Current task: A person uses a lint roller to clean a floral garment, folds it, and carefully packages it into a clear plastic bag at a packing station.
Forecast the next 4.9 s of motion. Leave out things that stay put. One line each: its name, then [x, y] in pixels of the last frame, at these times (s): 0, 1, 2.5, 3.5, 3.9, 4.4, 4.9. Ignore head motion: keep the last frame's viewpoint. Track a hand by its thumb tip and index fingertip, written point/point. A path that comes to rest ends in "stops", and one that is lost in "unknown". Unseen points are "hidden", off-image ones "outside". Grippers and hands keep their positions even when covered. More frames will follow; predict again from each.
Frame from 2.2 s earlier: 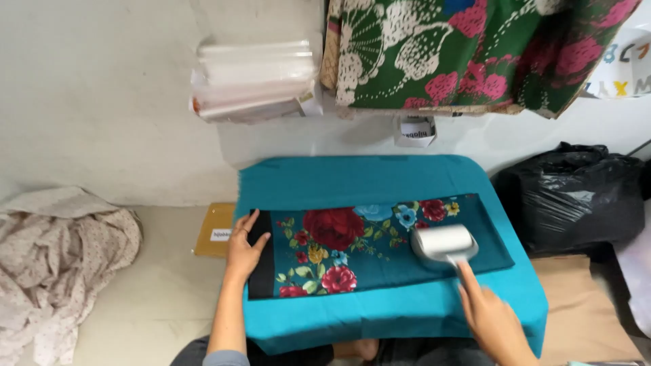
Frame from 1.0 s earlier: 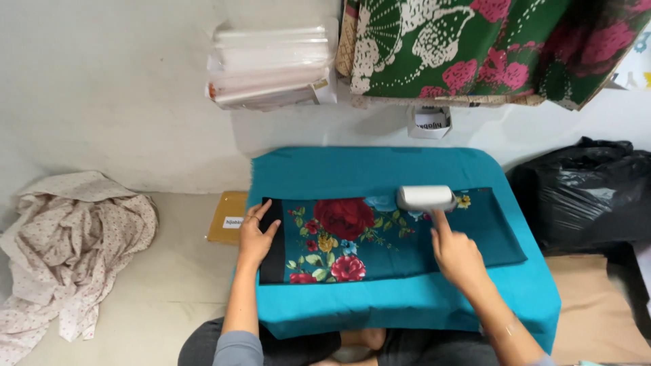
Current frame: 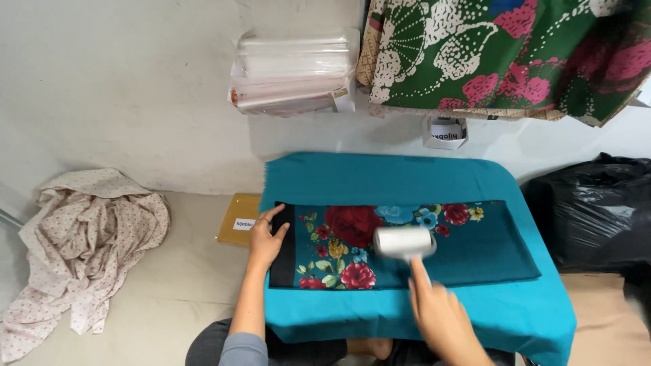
white lint roller: [405, 245] [361, 258] [305, 236] [295, 243] [298, 253] [342, 273] [372, 229]
left hand: [286, 223]/[283, 205] [284, 233]/[275, 231] [272, 270]/[268, 265] [256, 257]/[253, 244] [253, 244]/[263, 227] [305, 242]/[303, 219] [319, 246]/[307, 222]
right hand: [408, 288]/[412, 256] [371, 309]/[371, 274] [313, 276]/[312, 248] [299, 286]/[299, 255] [306, 295]/[303, 265] [367, 319]/[353, 284] [381, 272]/[378, 239]

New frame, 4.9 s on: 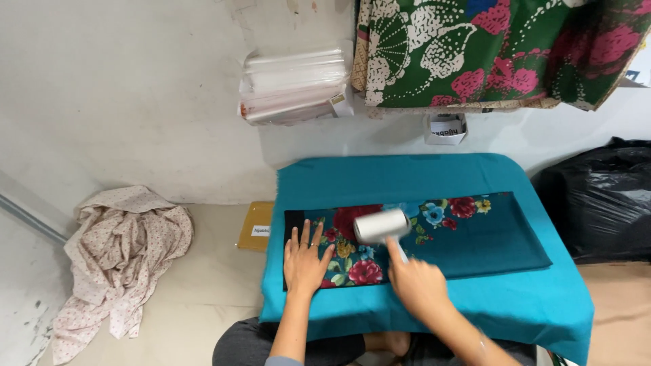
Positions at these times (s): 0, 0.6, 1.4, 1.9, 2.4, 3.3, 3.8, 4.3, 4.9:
white lint roller: [382, 228] [416, 208] [481, 209] [517, 215] [529, 254] outside outside stops
left hand: [333, 246]/[320, 224] [332, 246]/[320, 224] [326, 245]/[313, 223] [326, 245]/[312, 222] [321, 239]/[305, 221] [312, 234]/[298, 215] [300, 225]/[298, 217] [291, 225]/[295, 218] [292, 278]/[299, 276]
right hand: [394, 269]/[389, 237] [419, 249]/[418, 220] [475, 248]/[479, 216] [509, 265]/[517, 234] [526, 311]/[531, 282] [646, 138]/outside [523, 205]/[508, 185] [520, 214]/[517, 200] [567, 268]/[557, 254]

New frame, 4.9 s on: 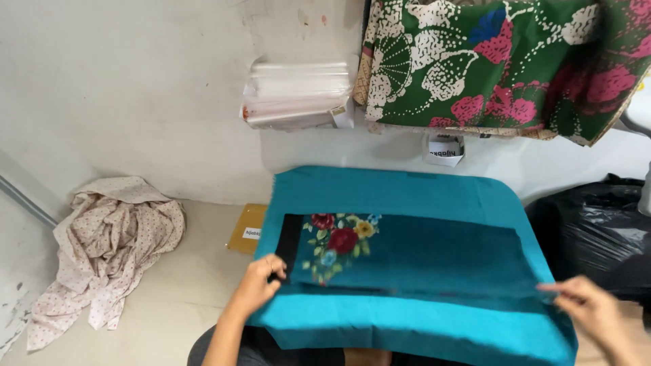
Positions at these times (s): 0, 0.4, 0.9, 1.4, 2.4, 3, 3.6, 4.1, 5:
dark teal floral garment: [409, 256] [410, 256] [404, 259] [352, 256] [338, 249] [340, 249] [376, 261] [378, 271] [377, 263]
left hand: [274, 282]/[281, 280] [325, 288]/[317, 270] [431, 279]/[426, 246] [365, 229]/[385, 216] [297, 225]/[287, 223] [307, 226]/[295, 225] [326, 243]/[315, 240] [336, 239]/[325, 241] [332, 251]/[322, 245]
right hand: [553, 298]/[544, 283] [553, 301]/[539, 291] [534, 292]/[533, 274] [401, 262]/[396, 222] [414, 266]/[417, 251] [395, 255]/[395, 258] [448, 265]/[446, 267] [402, 230]/[402, 226] [394, 269]/[406, 234]

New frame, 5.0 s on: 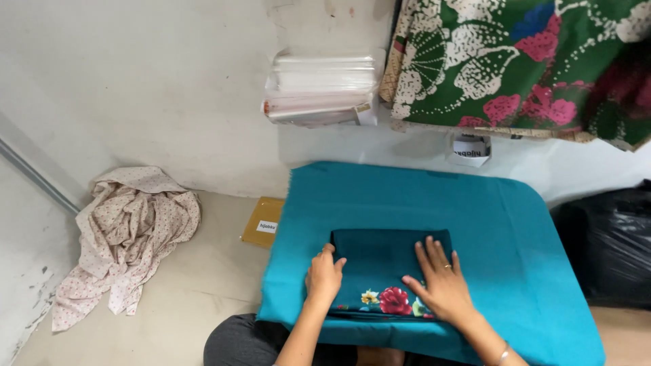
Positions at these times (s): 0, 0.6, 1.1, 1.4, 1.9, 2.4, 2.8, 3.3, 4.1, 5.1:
white lint roller: hidden hidden hidden [404, 282] [374, 274] [355, 237] [383, 264] [424, 301] [452, 294] [435, 242]
left hand: [344, 257]/[334, 251] [373, 277]/[358, 246] [363, 273]/[344, 242] [350, 266]/[337, 240] [332, 267]/[317, 237] [334, 269]/[317, 241] [338, 276]/[350, 249] [342, 273]/[347, 248] [353, 273]/[341, 249] [364, 287]/[338, 249]

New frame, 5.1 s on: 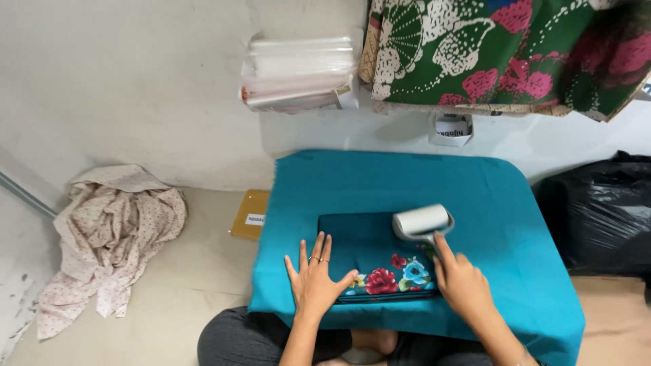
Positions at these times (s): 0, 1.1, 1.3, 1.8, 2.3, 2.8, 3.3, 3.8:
white lint roller: [423, 224] [506, 258] [516, 270] [513, 255] [410, 233] [408, 223] [434, 288] [440, 210]
dark teal floral garment: [378, 256] [413, 251] stops
left hand: [356, 271]/[328, 236] [437, 261]/[429, 238] [440, 262]/[436, 239] [462, 294]/[454, 262] [403, 320]/[419, 306] [412, 320]/[417, 315] [396, 315]/[403, 304] [426, 290]/[443, 263]
right hand: [435, 264]/[436, 233] [523, 308]/[530, 277] [534, 320]/[540, 290] [531, 306]/[537, 275] [423, 272]/[420, 240] [417, 259]/[418, 229] [447, 341]/[449, 302] [466, 249]/[465, 222]

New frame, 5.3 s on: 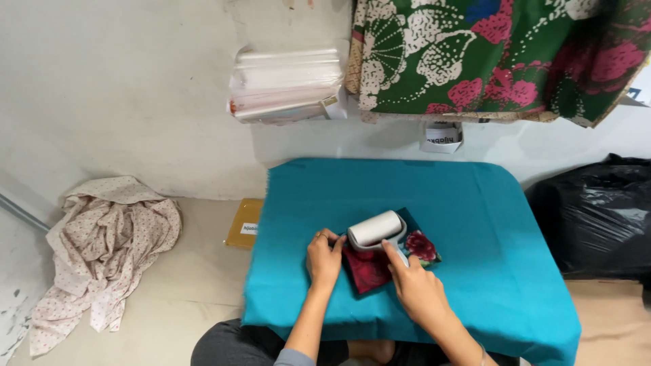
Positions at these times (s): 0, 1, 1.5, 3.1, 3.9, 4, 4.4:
white lint roller: [377, 233] [424, 261] [424, 259] hidden hidden hidden hidden
clear plastic bag: hidden hidden hidden [291, 89] [274, 40] [255, 14] [276, 106]
clear plastic bag: hidden hidden hidden hidden hidden [287, 129] [294, 221]
left hand: [343, 237]/[337, 241] [375, 261]/[362, 234] [377, 266]/[356, 233] [314, 97]/[303, 92] outside outside [308, 40]/[309, 37]
right hand: [389, 268]/[384, 241] [434, 306]/[434, 275] [443, 298]/[432, 270] [568, 204]/[580, 185] [440, 247]/[430, 237] [438, 248]/[428, 238] [288, 224]/[288, 197]

